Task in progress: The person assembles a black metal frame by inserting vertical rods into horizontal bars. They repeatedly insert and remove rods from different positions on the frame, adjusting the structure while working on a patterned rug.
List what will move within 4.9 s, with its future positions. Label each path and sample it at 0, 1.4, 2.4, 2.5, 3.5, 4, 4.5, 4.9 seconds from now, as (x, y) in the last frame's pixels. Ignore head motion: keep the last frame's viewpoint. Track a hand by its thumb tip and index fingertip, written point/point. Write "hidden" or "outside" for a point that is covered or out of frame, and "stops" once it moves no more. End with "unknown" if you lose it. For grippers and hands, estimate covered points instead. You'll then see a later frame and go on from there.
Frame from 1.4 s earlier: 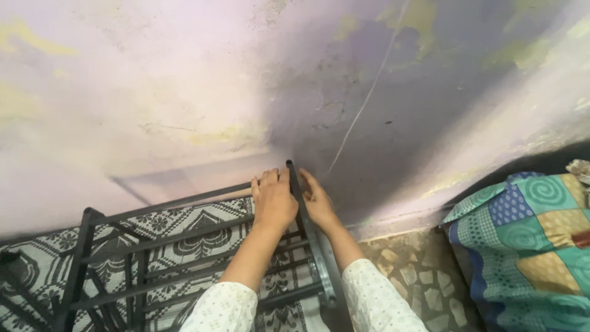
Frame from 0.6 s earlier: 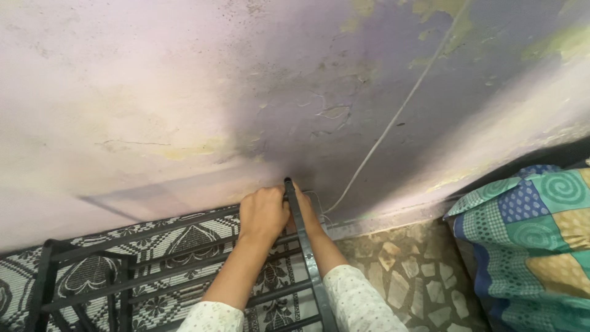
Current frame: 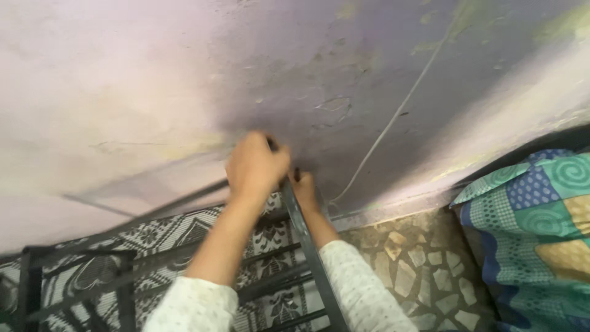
black metal rack shelf: (171, 272) (283, 232) (249, 249) (240, 247) (244, 242) (190, 222) (190, 262) outside
left hand: (284, 152)/(276, 153) (103, 272)/(125, 254) (132, 207)/(136, 194) (127, 222)/(119, 205) (118, 327)/(160, 319) (88, 328)/outside outside outside
right hand: (287, 174)/(287, 187) (69, 221)/(94, 188) (15, 218)/(36, 189) (27, 231)/(43, 190) outside outside outside outside

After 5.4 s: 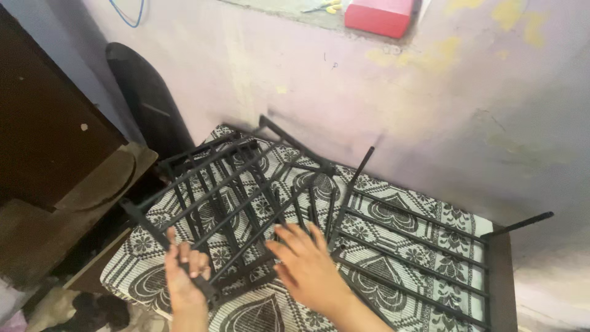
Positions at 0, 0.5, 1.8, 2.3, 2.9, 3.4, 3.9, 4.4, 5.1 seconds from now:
black metal rack shelf: (230, 198) (245, 213) stops
short black metal rod: outside outside outside outside outside (419, 277) (337, 222) (328, 218) hidden
short black metal rod: (362, 166) (362, 166) (362, 166) (362, 166) (362, 166) (362, 166) (362, 166) (356, 181) (364, 179)
long black metal rod: (410, 295) (410, 295) (398, 293) (406, 304) stops
long black metal rod: (410, 265) (410, 265) (402, 266) (409, 276) stops
left hand: (173, 243)/(174, 227) (256, 250)/(233, 229) (323, 251)/(319, 218) outside outside (387, 274)/(389, 270) (336, 243)/(325, 225) (349, 250)/(342, 222) (351, 249)/(344, 222)
right hand: (277, 267)/(268, 242) (337, 283)/(350, 254) (370, 307)/(377, 282) outside outside (408, 310)/(414, 286) (342, 254)/(343, 232) (352, 200)/(360, 188) (358, 189)/(358, 184)

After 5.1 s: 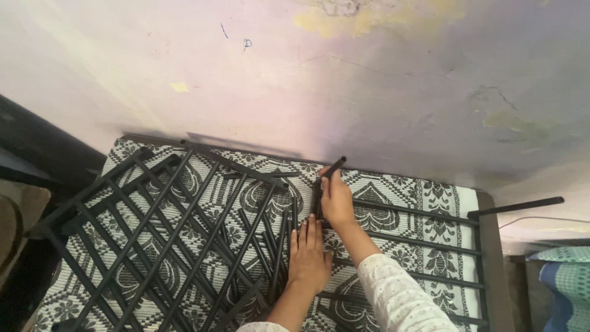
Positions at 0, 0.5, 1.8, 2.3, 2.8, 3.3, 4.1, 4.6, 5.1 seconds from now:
black metal rack shelf: (396, 258) (396, 258) (396, 258) (396, 258) (413, 258) (426, 268) (397, 248) (378, 254) (411, 273)
short black metal rod: (333, 169) (304, 185) (312, 236) hidden hidden hidden hidden hidden hidden
short black metal rod: (519, 207) (519, 207) (524, 208) (387, 211) hidden hidden (373, 223) stops
long black metal rod: (401, 309) (401, 309) (401, 309) (401, 309) (401, 309) (440, 330) (392, 303) (401, 315) (404, 331)
long black metal rod: (401, 274) (401, 274) (401, 274) (401, 274) (401, 274) (427, 284) (402, 267) (373, 260) (401, 287)
left hand: (330, 253)/(315, 220) (331, 256)/(319, 224) (416, 305)/(402, 263) (410, 306)/(395, 266) (322, 291)/(315, 272) (326, 264)/(316, 270) (318, 261)/(300, 259) (421, 327)/(420, 309) outside
right hand: (325, 178)/(324, 171) (290, 208)/(299, 202) (499, 212)/(500, 208) (389, 239)/(386, 229) (356, 291)/(357, 284) (356, 328)/(359, 314) (472, 304)/(479, 287) (465, 311)/(472, 303) (498, 315)/(483, 312)

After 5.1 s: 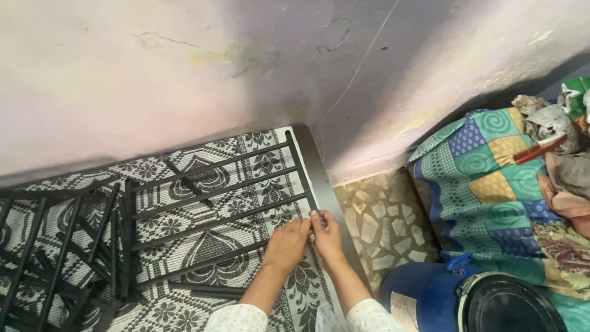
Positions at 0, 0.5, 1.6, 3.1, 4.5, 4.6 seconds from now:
black metal rack shelf: (221, 207) (237, 200) (246, 208) (237, 205) (241, 189) (241, 192)
long black metal rod: (226, 256) (220, 261) (248, 253) (220, 248) stops
long black metal rod: (221, 222) (237, 216) (221, 223) (236, 221) (225, 260) (222, 269)
left hand: (301, 235)/(304, 228) (293, 238)/(285, 242) (164, 231)/(165, 233) (307, 220)/(306, 200) (297, 221)/(295, 211) (292, 223)/(291, 209)
right hand: (314, 211)/(310, 215) (328, 212)/(324, 217) (155, 245)/(155, 236) (326, 215)/(332, 206) (326, 208)/(326, 205) (326, 211)/(325, 208)

